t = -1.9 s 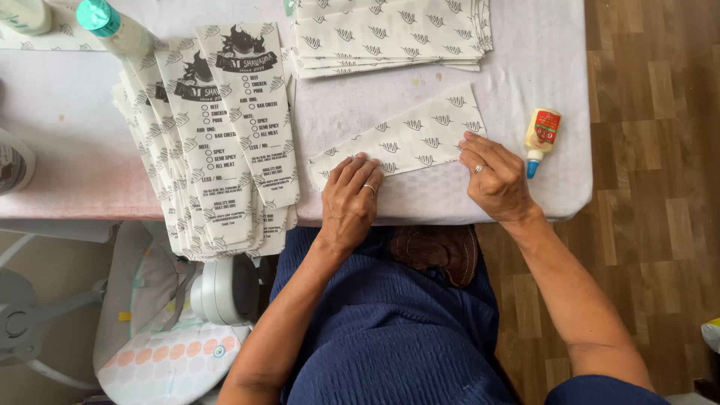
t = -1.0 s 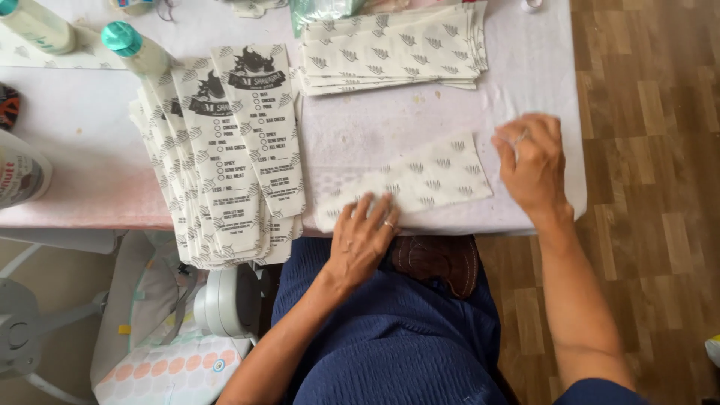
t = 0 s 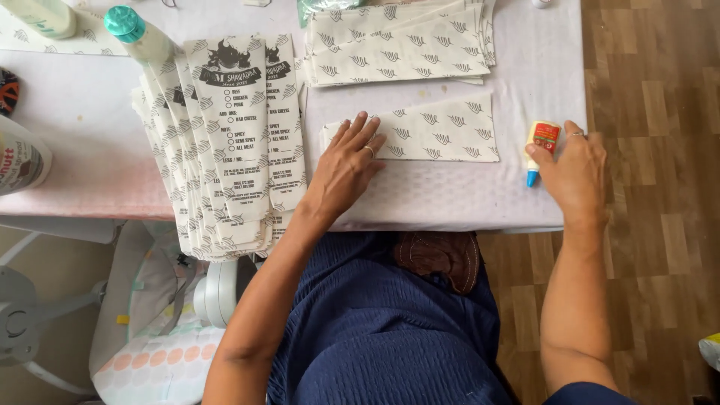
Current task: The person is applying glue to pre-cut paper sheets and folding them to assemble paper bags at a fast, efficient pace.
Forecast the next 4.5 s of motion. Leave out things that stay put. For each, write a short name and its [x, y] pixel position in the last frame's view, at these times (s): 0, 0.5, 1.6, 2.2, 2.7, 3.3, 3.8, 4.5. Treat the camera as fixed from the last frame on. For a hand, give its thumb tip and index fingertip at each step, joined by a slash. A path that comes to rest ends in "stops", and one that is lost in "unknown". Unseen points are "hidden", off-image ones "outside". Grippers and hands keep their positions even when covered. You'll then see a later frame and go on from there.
small glue bottle with blue tip: [541, 145] [489, 150] [462, 153] [460, 138] [538, 140] stops
printed white paper bag: [416, 132] [419, 133] [417, 131] [409, 138] [411, 135] [411, 134] [402, 137] [403, 137]
left hand: [382, 163]/[383, 134] [372, 150]/[369, 149] [367, 138]/[363, 138] [377, 166]/[371, 154] [371, 175]/[372, 173] [372, 174]/[385, 169] [367, 196]/[368, 172] [362, 176]/[337, 146]
right hand: [530, 148]/[570, 123] [476, 150]/[496, 140] [456, 150]/[473, 144] [466, 126]/[484, 115] [468, 150]/[462, 152] [468, 152]/[463, 154] [419, 156]/[427, 102] [418, 160]/[430, 100]

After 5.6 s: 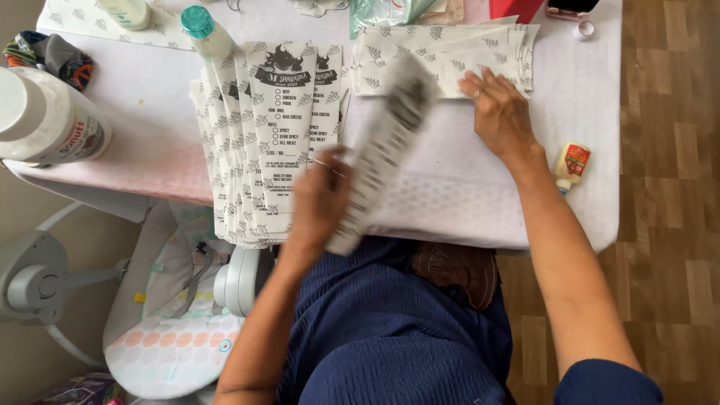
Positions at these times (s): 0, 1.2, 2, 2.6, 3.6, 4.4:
small glue bottle with blue tip: [571, 165] [506, 170] [551, 171] [408, 174] [580, 171] [580, 171]
printed white paper bag: [382, 146] [282, 129] stops
printed white paper bag: [444, 70] [456, 151] [459, 147] [454, 143] [448, 156] [438, 198]
left hand: [343, 167]/[345, 153] [409, 158]/[404, 159] [408, 154]/[403, 153] [406, 152]/[403, 150] [388, 210]/[404, 182] [392, 212]/[402, 192]
right hand: [486, 96]/[464, 82] [494, 172]/[513, 162] [543, 168]/[566, 163] [404, 176]/[417, 165] [498, 205]/[530, 163] [490, 102]/[465, 95]

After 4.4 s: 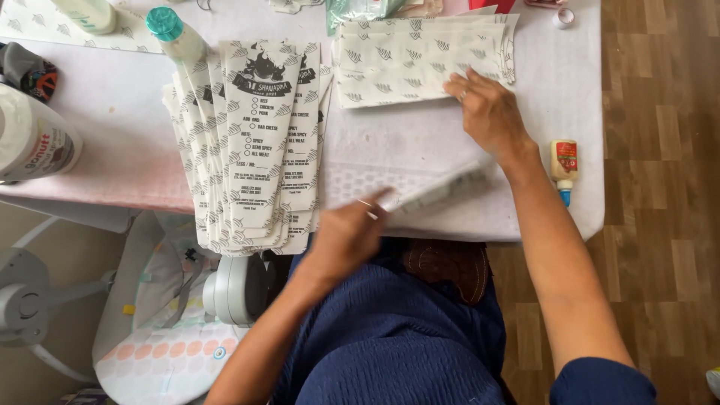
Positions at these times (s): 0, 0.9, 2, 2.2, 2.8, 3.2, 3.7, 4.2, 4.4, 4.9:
small glue bottle with blue tip: [565, 164] [562, 168] [566, 172] [532, 171] [411, 172] [561, 161] stops
printed white paper bag: [425, 194] [291, 130] stops
printed white paper bag: [422, 70] [450, 152] [450, 151] [446, 150] [452, 144] [447, 154] [440, 155] stops
left hand: [379, 211]/[388, 190] [405, 174]/[401, 177] [396, 159]/[392, 158] [396, 156]/[391, 157] [394, 155]/[392, 153] [397, 182]/[399, 178] [399, 185]/[399, 188] [396, 196]/[402, 185] [396, 198]/[401, 184] [409, 166]/[415, 141]
right hand: [473, 93]/[448, 86] [555, 165]/[579, 160] [560, 168]/[586, 167] [522, 167]/[545, 166] [411, 172]/[426, 166] [564, 159]/[583, 130] [493, 175]/[491, 179] [475, 191]/[473, 173] [459, 168]/[476, 168] [467, 185]/[462, 129]

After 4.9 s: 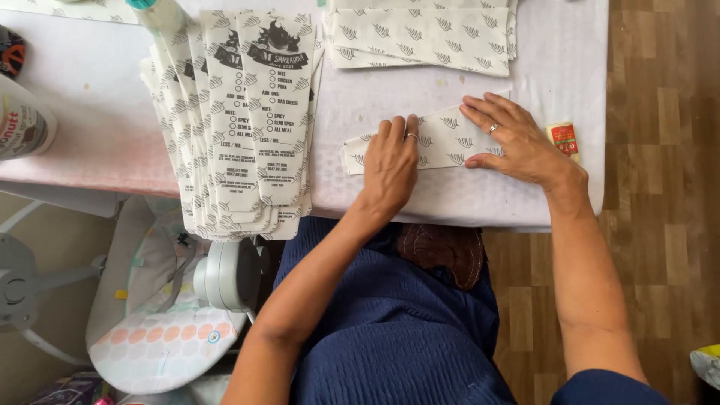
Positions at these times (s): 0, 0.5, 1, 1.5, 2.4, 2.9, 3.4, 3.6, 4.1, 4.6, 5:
small glue bottle with blue tip: [564, 142] [564, 142] [564, 142] [564, 142] [564, 142] [566, 150] [505, 140] [476, 143] [565, 144] [540, 146] [409, 144]
printed white paper bag: [436, 138] [428, 139] [439, 139] [441, 136] [246, 109] stops
printed white paper bag: [423, 39] [423, 39] [423, 39] [423, 39] [429, 106] [443, 122] [438, 124] [439, 120] [441, 121] [444, 120] [451, 110]
left hand: [404, 149]/[410, 123] [333, 179]/[342, 133] [393, 163]/[398, 131] [394, 164]/[399, 129] [239, 123]/[201, 95] [392, 156]/[391, 138] [389, 156]/[388, 150] [385, 137]/[382, 138] [380, 129]/[377, 129] [379, 120]/[372, 127] [376, 119]/[373, 122]
right hand: [464, 169]/[460, 109] [465, 175]/[462, 107] [478, 128]/[512, 81] [489, 195]/[527, 146] [486, 128]/[458, 114] [553, 149]/[570, 137] [496, 143]/[518, 129] [462, 145]/[481, 136] [563, 140]/[586, 138] [535, 143]/[555, 144] [408, 145]/[423, 139]

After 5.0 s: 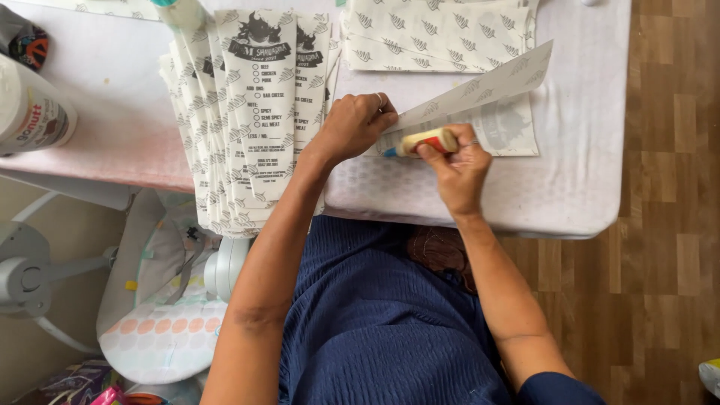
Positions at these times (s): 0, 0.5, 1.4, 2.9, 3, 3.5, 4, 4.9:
small glue bottle with blue tip: [425, 143] [564, 143] [588, 149] [588, 149] [588, 149] [588, 149] [579, 146] [482, 164]
printed white paper bag: [467, 110] [458, 126] [453, 122] [441, 150] [442, 175] [255, 119] stops
printed white paper bag: [439, 38] [439, 38] [439, 38] [439, 38] [439, 38] [443, 120] [454, 142] [454, 136]
left hand: [391, 117]/[388, 120] [396, 155]/[398, 144] [400, 168]/[413, 153] [421, 222]/[438, 168] [400, 211]/[434, 190] [239, 141]/[200, 115] [410, 172]/[412, 146] [399, 143]/[395, 144]
right hand: [422, 144]/[438, 138] [571, 131]/[600, 121] [429, 140]/[430, 110] [518, 125]/[550, 97] [508, 96]/[519, 65] [523, 154]/[488, 136] [561, 157]/[599, 134] [468, 166]/[485, 156]

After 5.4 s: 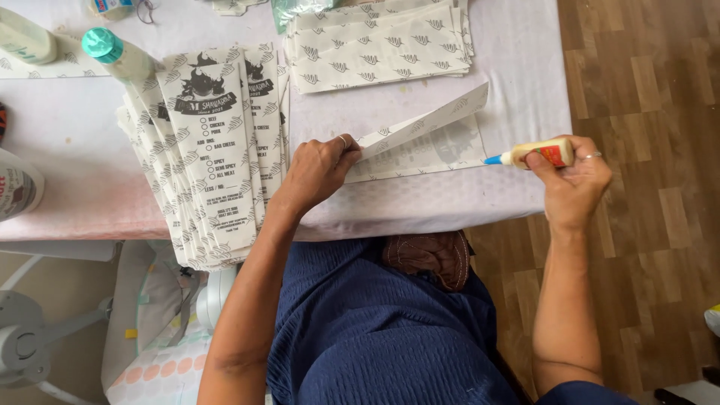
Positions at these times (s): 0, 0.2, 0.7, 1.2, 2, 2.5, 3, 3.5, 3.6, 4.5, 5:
small glue bottle with blue tip: [538, 154] [528, 154] [414, 167] [356, 168] [524, 149] [524, 149] [524, 149] [524, 149] [524, 149] [443, 158] [543, 142]
printed white paper bag: [414, 142] [414, 139] [408, 132] [412, 137] [405, 146] [392, 152] [388, 182] [198, 147] [205, 147] stops
printed white paper bag: [382, 56] [382, 56] [382, 56] [382, 56] [382, 56] [382, 56] [376, 55] [390, 140] [389, 145] [404, 137] [404, 137]
left hand: [355, 155]/[351, 156] [356, 152]/[351, 155] [352, 150]/[348, 151] [353, 150]/[353, 153] [363, 200]/[377, 175] [403, 222]/[380, 161] [373, 215]/[377, 191] [176, 167]/[163, 141] [234, 151]/[241, 133] [354, 158]/[352, 158] [350, 156]/[350, 153]
right hand: [529, 153]/[556, 144] [519, 152]/[540, 150] [407, 170]/[424, 159] [359, 169]/[371, 150] [402, 214]/[421, 159] [437, 166]/[460, 129] [441, 82]/[427, 53] [458, 157]/[423, 141] [487, 161]/[456, 133] [435, 162]/[450, 148] [536, 139]/[562, 134]

